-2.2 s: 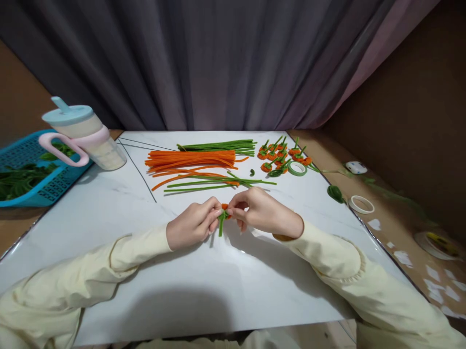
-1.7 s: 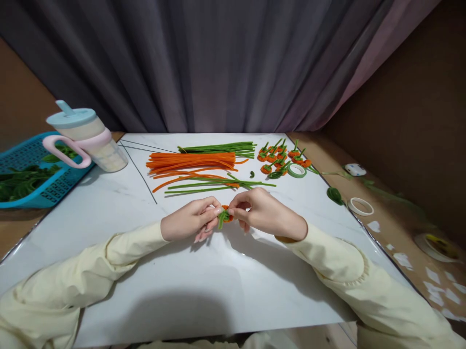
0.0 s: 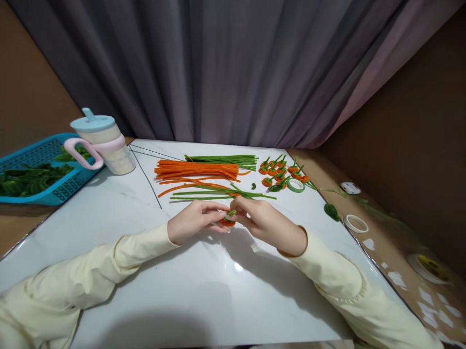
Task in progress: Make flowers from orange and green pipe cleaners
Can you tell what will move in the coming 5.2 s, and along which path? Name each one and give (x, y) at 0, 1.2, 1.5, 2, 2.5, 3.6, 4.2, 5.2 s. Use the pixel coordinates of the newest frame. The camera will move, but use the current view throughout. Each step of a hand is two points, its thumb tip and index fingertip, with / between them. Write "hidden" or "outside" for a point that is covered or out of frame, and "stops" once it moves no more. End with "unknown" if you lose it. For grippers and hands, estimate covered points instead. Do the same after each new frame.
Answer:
left hand: (230, 214)/(234, 213) (227, 222)/(237, 218) (226, 208)/(232, 212) (230, 223)/(225, 221) (224, 225)/(228, 216) (222, 230)/(232, 217) (223, 227)/(233, 209) (223, 228)/(236, 214)
right hand: (232, 215)/(233, 216) (241, 224)/(235, 231) (233, 222)/(234, 230) (227, 234)/(228, 211) (229, 228)/(225, 211) (237, 223)/(235, 227) (238, 223)/(235, 225) (242, 226)/(232, 228)

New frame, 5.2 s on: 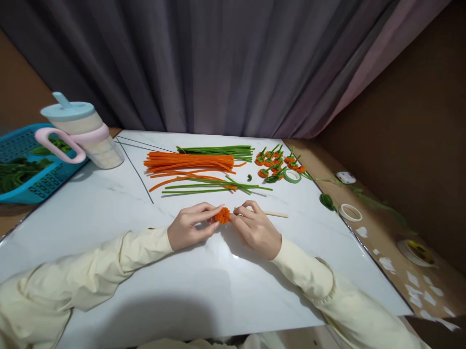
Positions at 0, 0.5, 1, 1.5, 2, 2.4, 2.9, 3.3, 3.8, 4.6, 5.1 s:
orange pipe cleaner flower with green stem: (223, 215) (224, 215) (220, 219) (222, 218) (221, 215) (221, 215) (224, 217) (224, 223) (224, 219) (224, 218) (222, 229)
left hand: (217, 222)/(230, 207) (218, 224)/(231, 206) (221, 227)/(227, 211) (221, 209)/(216, 229) (222, 209)/(222, 221) (221, 210)/(221, 219) (222, 214)/(223, 220) (220, 213)/(224, 216) (222, 226)/(228, 219) (221, 224)/(227, 218) (232, 220)/(230, 218)
right hand: (237, 219)/(227, 222) (238, 222)/(230, 226) (238, 226)/(238, 228) (232, 225)/(224, 214) (231, 219)/(226, 214) (229, 216)/(230, 220) (234, 215)/(232, 223) (237, 220)/(232, 226) (233, 219)/(234, 225) (234, 219)/(233, 224) (233, 225)/(231, 230)

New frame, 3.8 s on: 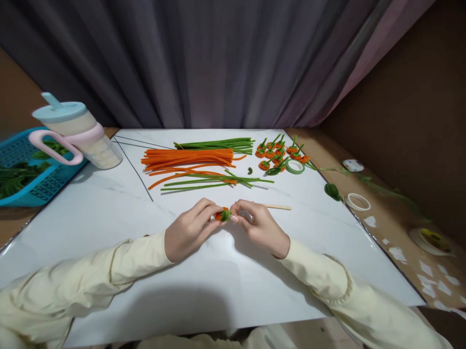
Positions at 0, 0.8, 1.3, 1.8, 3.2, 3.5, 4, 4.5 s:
orange pipe cleaner flower with green stem: (223, 214) (223, 213) (221, 224) (220, 214) (221, 222) (221, 221) (219, 220) (218, 216)
left hand: (221, 221)/(227, 214) (219, 219)/(225, 213) (230, 215)/(229, 213) (226, 208)/(222, 206) (226, 212)/(218, 217) (230, 207)/(223, 206) (228, 209)/(223, 203) (221, 207)/(225, 201)
right hand: (233, 214)/(233, 220) (233, 213)/(232, 219) (232, 219)/(230, 225) (230, 213)/(229, 218) (236, 221)/(232, 224) (235, 220)/(232, 224) (235, 221)/(231, 224) (231, 212)/(226, 209)

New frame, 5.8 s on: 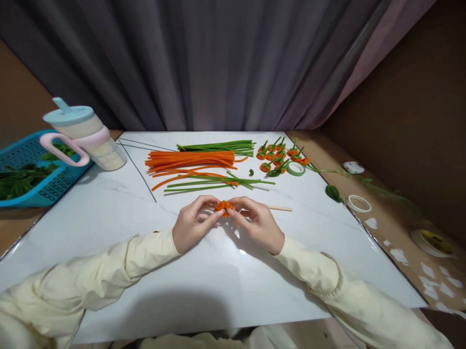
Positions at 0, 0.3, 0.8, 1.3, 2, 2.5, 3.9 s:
left hand: (222, 214)/(218, 204) (221, 211)/(220, 203) (218, 203)/(224, 199) (218, 198)/(218, 197) (224, 209)/(221, 203) (222, 207)/(221, 200) (224, 216)/(229, 203)
right hand: (229, 210)/(226, 207) (229, 210)/(223, 203) (227, 203)/(222, 201) (228, 204)/(222, 203) (228, 206)/(220, 202) (229, 205)/(220, 197) (232, 211)/(224, 211)

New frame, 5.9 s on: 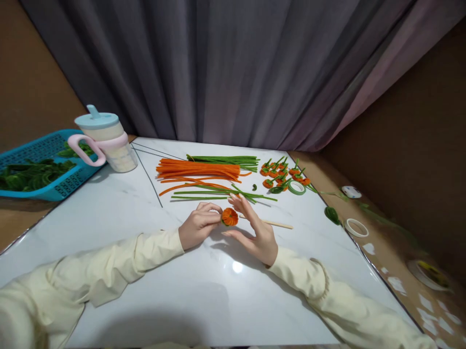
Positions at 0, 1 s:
orange pipe cleaner flower with green stem: (229, 217) (305, 166)
left hand: (221, 220)/(228, 229) (222, 216)/(228, 209)
right hand: (227, 234)/(243, 197) (299, 173)/(298, 160)

